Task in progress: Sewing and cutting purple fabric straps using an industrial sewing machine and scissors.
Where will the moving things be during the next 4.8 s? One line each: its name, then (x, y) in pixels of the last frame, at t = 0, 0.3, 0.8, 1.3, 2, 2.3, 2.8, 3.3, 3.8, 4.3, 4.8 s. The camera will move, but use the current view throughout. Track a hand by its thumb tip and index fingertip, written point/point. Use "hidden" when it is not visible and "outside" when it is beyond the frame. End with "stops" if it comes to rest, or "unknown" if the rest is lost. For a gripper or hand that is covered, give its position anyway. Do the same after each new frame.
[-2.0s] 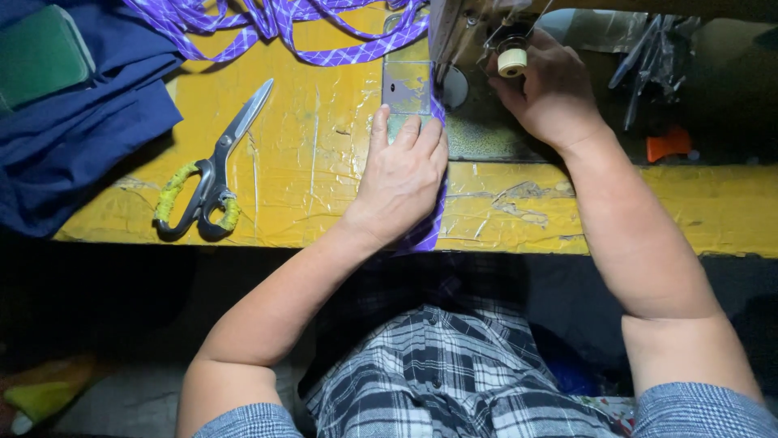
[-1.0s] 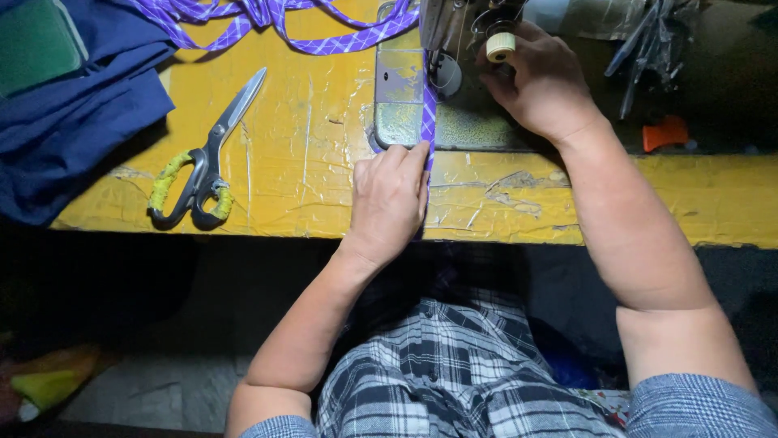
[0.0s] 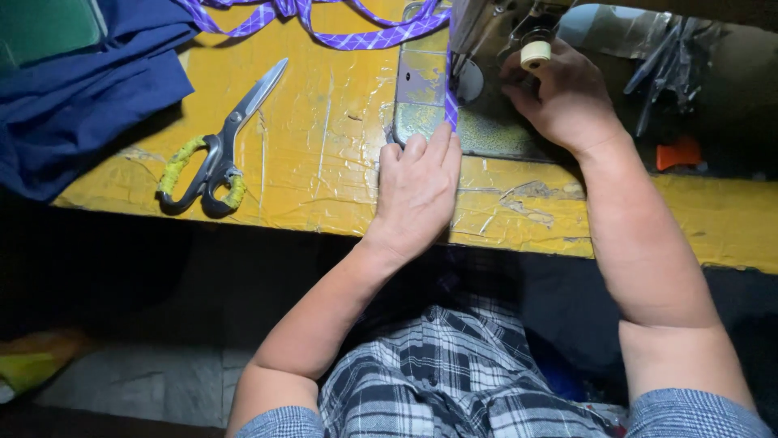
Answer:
long purple plaid fabric strap: (450, 107) (452, 102) (454, 85) (449, 110) (453, 103) (454, 100) (451, 82) (448, 109) (452, 108) (454, 97) (449, 100)
left hand: (441, 166)/(449, 146) (443, 153)/(451, 124) (445, 135)/(454, 114) (427, 157)/(440, 129) (445, 151)/(450, 134) (443, 146)/(450, 136) (441, 132)/(450, 117) (431, 159)/(441, 129) (440, 149)/(443, 141) (444, 140)/(449, 136) (436, 135)/(438, 125)

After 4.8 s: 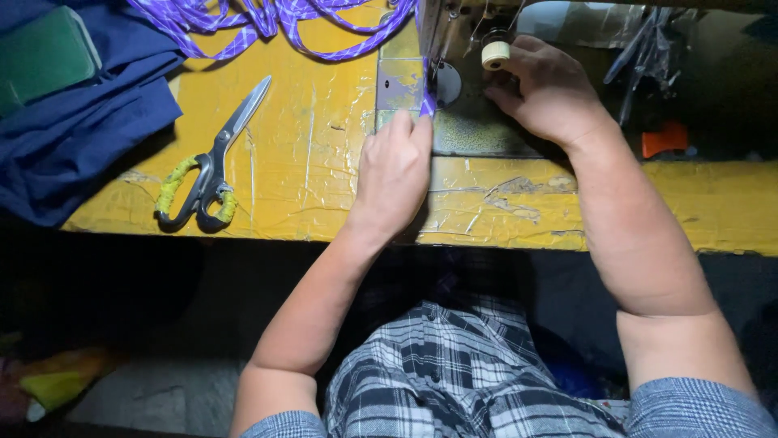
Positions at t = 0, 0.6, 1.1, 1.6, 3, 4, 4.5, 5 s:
left hand: (418, 139)/(419, 129) (411, 155)/(415, 140) (420, 143)/(425, 139) (420, 138)/(425, 125) (417, 131)/(422, 119) (417, 155)/(420, 148) (424, 140)/(427, 141) (414, 144)/(421, 122)

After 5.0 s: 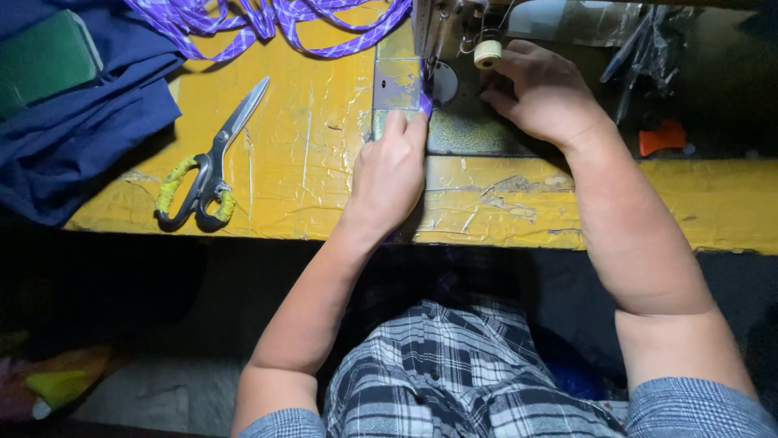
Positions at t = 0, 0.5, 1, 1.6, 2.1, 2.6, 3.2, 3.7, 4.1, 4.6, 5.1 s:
long purple plaid fabric strap: (425, 103) (423, 113) (425, 108) (423, 97) (422, 115) (424, 112) (426, 97) (420, 72) (422, 123) stops
left hand: (411, 144)/(417, 122) (405, 159)/(413, 137) (413, 145)/(416, 141) (415, 132)/(419, 116) (407, 171)/(417, 133) (413, 155)/(417, 150) (416, 138)/(422, 121) (422, 120)/(426, 114) (412, 157)/(413, 120) (416, 164)/(416, 130) (411, 172)/(417, 137)

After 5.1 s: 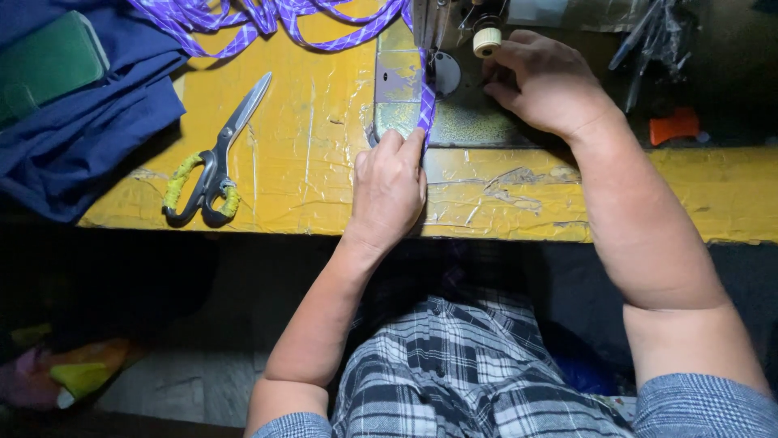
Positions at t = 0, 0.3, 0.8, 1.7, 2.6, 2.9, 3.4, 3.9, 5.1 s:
long purple plaid fabric strap: (427, 108) (428, 108) (422, 117) (426, 102) (424, 88) (422, 76) (426, 113) stops
left hand: (415, 164)/(421, 128) (415, 156)/(421, 129) (412, 153)/(418, 131) (414, 161)/(418, 160) (421, 133)/(425, 116) (422, 128)/(430, 104) (413, 171)/(419, 134) (414, 157)/(417, 139) (413, 159)/(415, 120)
right hand: (489, 90)/(490, 74) (488, 91)/(490, 73) (443, 111)/(416, 100) (466, 118)/(427, 111) (455, 111)/(427, 94) (461, 106)/(430, 88) (454, 106)/(429, 86) (455, 117)/(424, 109) (455, 109)/(430, 92)

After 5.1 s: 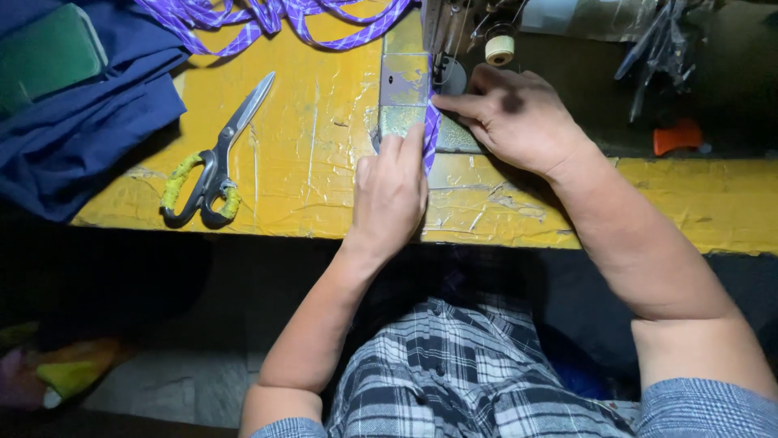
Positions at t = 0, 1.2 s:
left hand: (417, 164)/(420, 125) (419, 176)/(427, 150)
right hand: (460, 115)/(435, 98) (462, 131)/(432, 119)

